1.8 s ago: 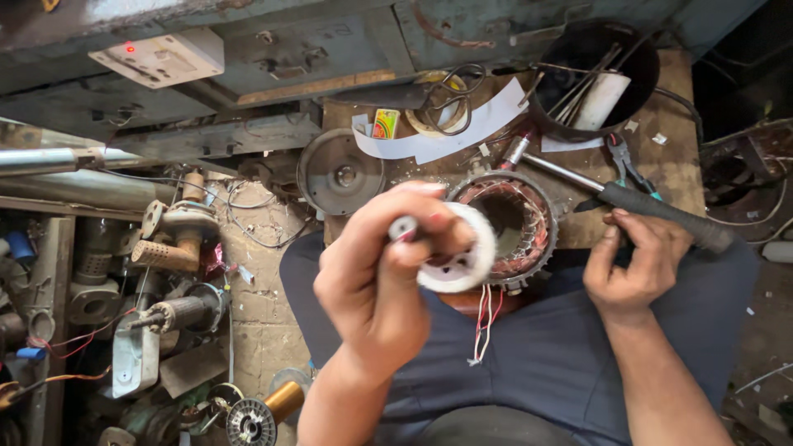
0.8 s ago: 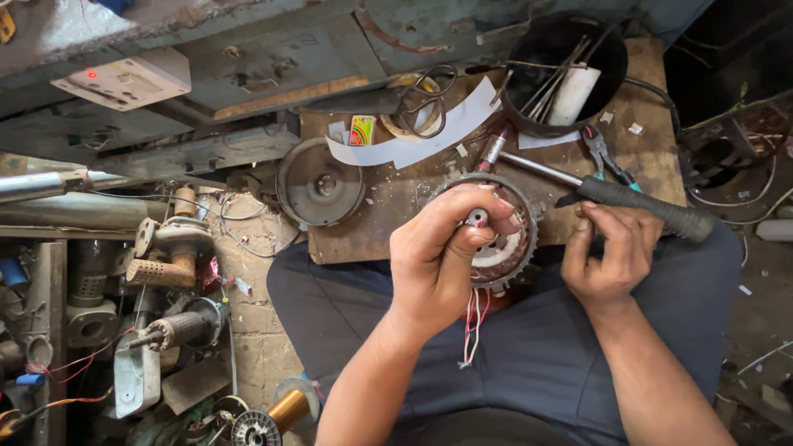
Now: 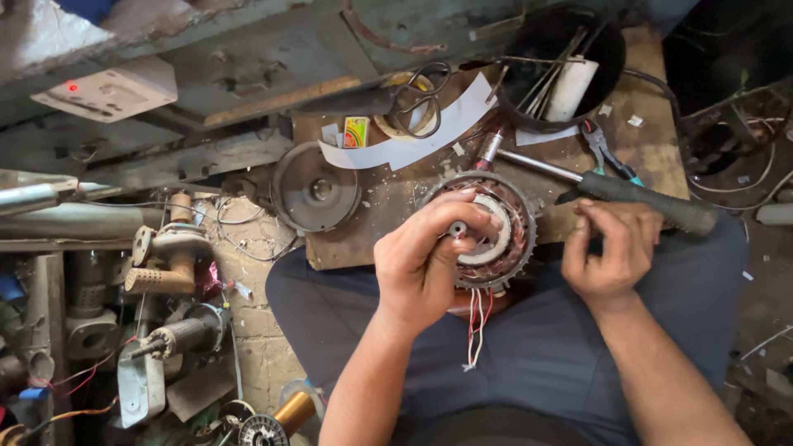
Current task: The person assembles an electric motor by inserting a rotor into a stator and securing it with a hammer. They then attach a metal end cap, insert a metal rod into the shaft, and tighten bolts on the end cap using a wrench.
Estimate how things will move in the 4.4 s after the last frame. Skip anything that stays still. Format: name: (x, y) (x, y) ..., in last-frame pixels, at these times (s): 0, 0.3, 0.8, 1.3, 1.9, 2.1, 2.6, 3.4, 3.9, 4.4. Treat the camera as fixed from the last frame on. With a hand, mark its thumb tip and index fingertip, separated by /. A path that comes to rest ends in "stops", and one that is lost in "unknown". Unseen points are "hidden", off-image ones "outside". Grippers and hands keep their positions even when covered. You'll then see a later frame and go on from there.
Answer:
rotor with steel shaft: (480, 228) (489, 234) (486, 234) (478, 232) (482, 231) (488, 229) (481, 230) (485, 229) (488, 221) (501, 220)
red-tipped hammer with dark grip: (587, 182) (587, 182) (587, 182) (587, 182) (587, 182) (587, 182) (587, 182) (587, 182) (598, 174) (641, 171)
left hand: (470, 226)/(475, 213) (485, 234)/(491, 218) (481, 257)/(490, 248) (491, 254)/(492, 246) (493, 241)/(501, 239) (503, 240)/(514, 226) (523, 244)/(481, 198) (505, 247)/(502, 196) (511, 222)/(488, 200) (521, 221)/(520, 197)
right hand: (586, 215)/(587, 209) (484, 301)/(560, 216) (481, 287)/(556, 202) (478, 284)/(552, 203) (487, 288)/(557, 201) (492, 283)/(555, 196) (493, 276)/(556, 196) (500, 281)/(567, 196) (606, 190)/(613, 163) (660, 187)/(665, 158)

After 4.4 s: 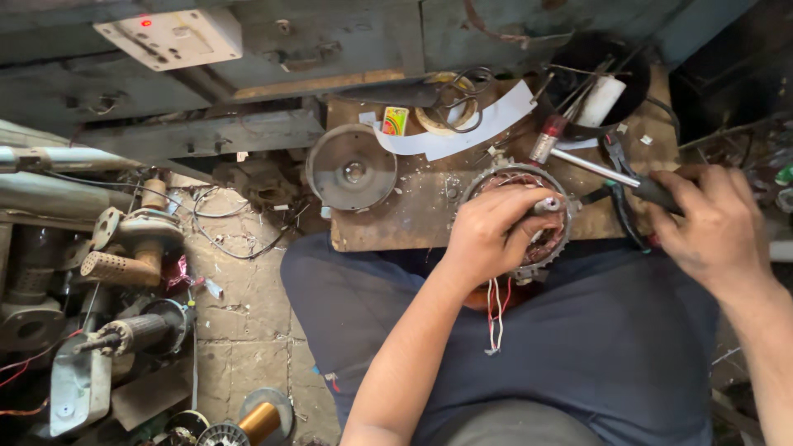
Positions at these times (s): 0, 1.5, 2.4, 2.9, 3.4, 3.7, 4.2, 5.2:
red-tipped hammer with dark grip: (643, 187) outside (762, 279) (740, 281) (750, 315) (739, 332) (734, 323) (718, 293)
left hand: (547, 218)/(552, 194) (552, 213)/(561, 198) (550, 219)/(540, 190) (536, 215)/(556, 189) (554, 218)/(540, 193) (568, 230)/(563, 171) (568, 219)/(547, 191) (545, 211)/(554, 184)
right hand: (657, 203)/(663, 177) (704, 308)/(717, 281) (706, 307)/(718, 291) (692, 297)/(709, 285) (729, 340)/(714, 325) (722, 357)/(701, 334) (709, 342)/(700, 305) (691, 331)/(701, 295)

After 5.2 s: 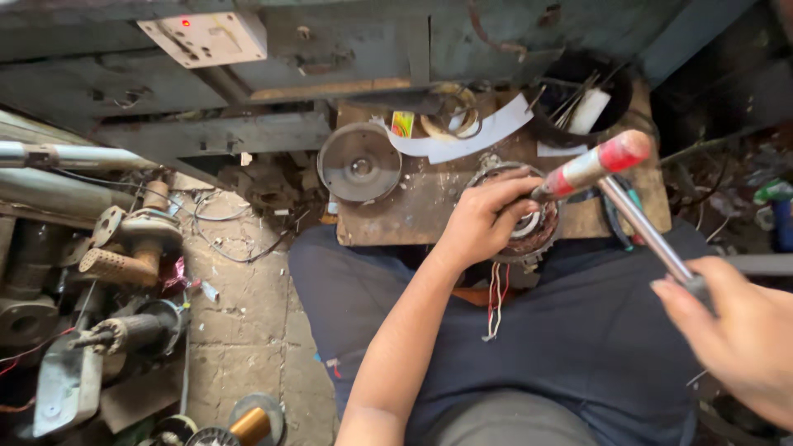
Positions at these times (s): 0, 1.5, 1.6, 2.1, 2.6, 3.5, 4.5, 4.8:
red-tipped hammer with dark grip: (684, 275) (663, 263) (757, 158) (760, 336) (717, 302) (689, 257) (650, 272) (661, 278)
left hand: (534, 204)/(542, 179) (542, 209)/(543, 187) (539, 209)/(539, 187) (543, 209)/(545, 186) (549, 211)/(534, 185) (557, 209)/(548, 180) (545, 202)/(550, 170) (541, 200)/(553, 169)
right hand: (663, 311)/(671, 280) (649, 283)/(668, 281) (667, 273)/(683, 273) (673, 274)/(688, 272) (704, 313)/(692, 318) (670, 268)/(660, 263) (629, 280)/(644, 277) (616, 276)/(636, 278)

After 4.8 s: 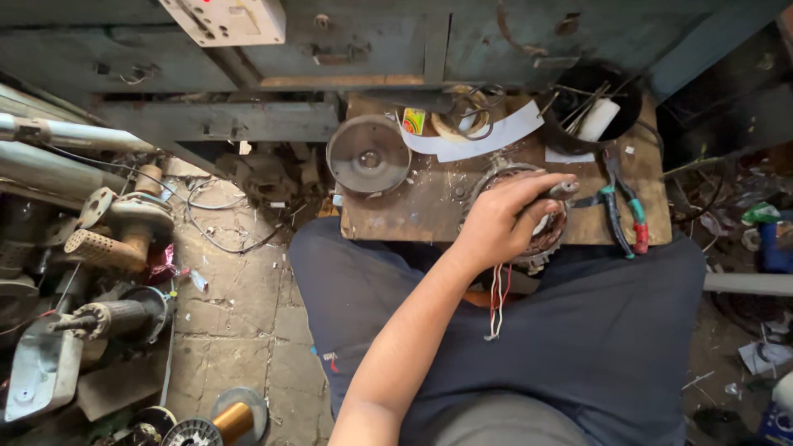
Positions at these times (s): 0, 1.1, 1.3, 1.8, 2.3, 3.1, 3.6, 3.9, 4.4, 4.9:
rotor with steel shaft: (539, 209) (542, 210) (540, 211) (541, 209) (519, 212) stops
red-tipped hammer with dark grip: (668, 284) (702, 307) (684, 311) (675, 304) (639, 246) (591, 220) (594, 198) stops
round gray metal end cap: (368, 155) (368, 155) (368, 155) (368, 155) (368, 155) (365, 178) (371, 180) (547, 273) (581, 200) (563, 206)
left hand: (550, 206)/(564, 176) (565, 203)/(575, 174) (561, 206)/(574, 191) (582, 208)/(568, 182) (520, 174)/(528, 171) (336, 184)/(327, 188) (321, 186)/(314, 174) (472, 243)/(444, 226) (538, 265)/(526, 148) (548, 292)/(513, 155)
right hand: (620, 283)/(639, 286) (685, 316)/(670, 323) (668, 322)/(656, 325) (655, 315)/(646, 314) (614, 256)/(633, 237) (583, 249)/(609, 220) (633, 256)/(648, 247) (644, 237)/(622, 235) (642, 191)/(638, 145) (617, 202)/(609, 169)

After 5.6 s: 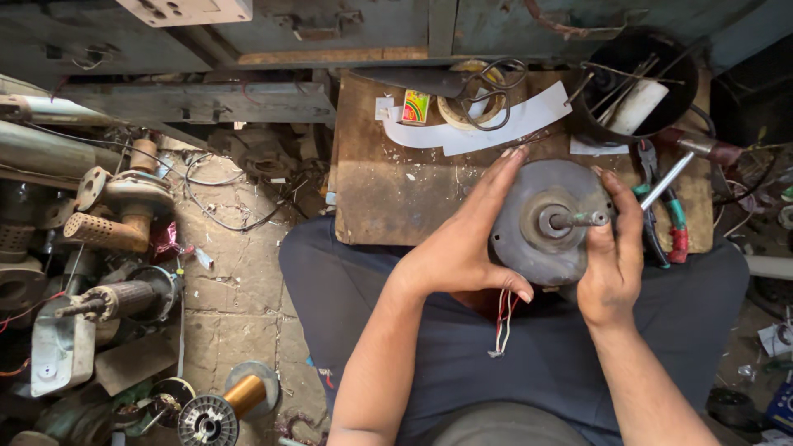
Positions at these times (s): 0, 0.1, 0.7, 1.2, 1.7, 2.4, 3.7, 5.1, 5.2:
rotor with steel shaft: (560, 221) (560, 221) (560, 221) (558, 216) (563, 222) (580, 289) hidden hidden hidden
ribbed motor housing with copper stator windings: (538, 230) (538, 230) (538, 230) (530, 228) (518, 233) (513, 231) (544, 236) (543, 226) (545, 226)
round gray metal end cap: (554, 222) (553, 222) (550, 220) (545, 219) (548, 224) (548, 261) (575, 294) (566, 287) (567, 288)
left hand: (530, 304)/(516, 153) (531, 304)/(517, 153) (514, 219)/(510, 158) (503, 214)/(486, 169) (499, 250)/(473, 221) (536, 299)/(430, 220) (571, 306)/(573, 276) (545, 302)/(480, 224) (543, 303)/(488, 226)
right hand: (601, 223)/(608, 178) (598, 221)/(607, 178) (592, 215)/(598, 173) (595, 214)/(598, 172) (589, 224)/(595, 178) (609, 237)/(578, 196) (634, 226)/(596, 202) (630, 207)/(587, 185) (631, 207)/(587, 182)

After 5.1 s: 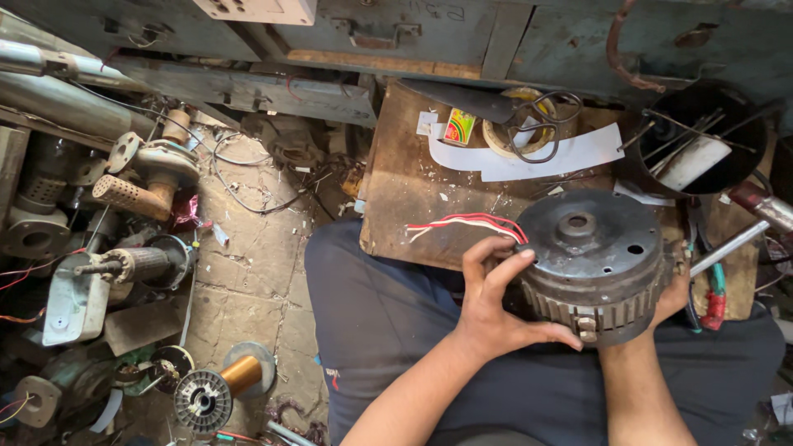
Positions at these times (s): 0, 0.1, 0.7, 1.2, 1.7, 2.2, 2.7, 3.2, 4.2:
rotor with steel shaft: hidden hidden hidden (577, 311) (552, 273) (535, 255) (527, 264) (533, 258) (530, 256)
ribbed motor housing with copper stator windings: (590, 266) (592, 267) (565, 242) (530, 233) (518, 207) (512, 206) (523, 210) stops
round gray metal end cap: (601, 331) (602, 332) (583, 295) (555, 271) (534, 244) (521, 233) stops
left hand: (577, 344)/(525, 254) (575, 344)/(532, 258) (546, 304)/(505, 219) (500, 270)/(465, 207) (473, 203)/(463, 178) (463, 185)/(466, 167) (466, 178)/(471, 159) (467, 175)/(468, 160) (466, 181)/(436, 148)
right hand: (680, 255)/(636, 223) (682, 256)/(636, 221) (667, 217)/(644, 203) (654, 190)/(616, 200) (633, 194)/(615, 198) (464, 285)/(550, 227) (479, 277)/(545, 241) (479, 273)/(549, 237) (476, 270)/(547, 233)

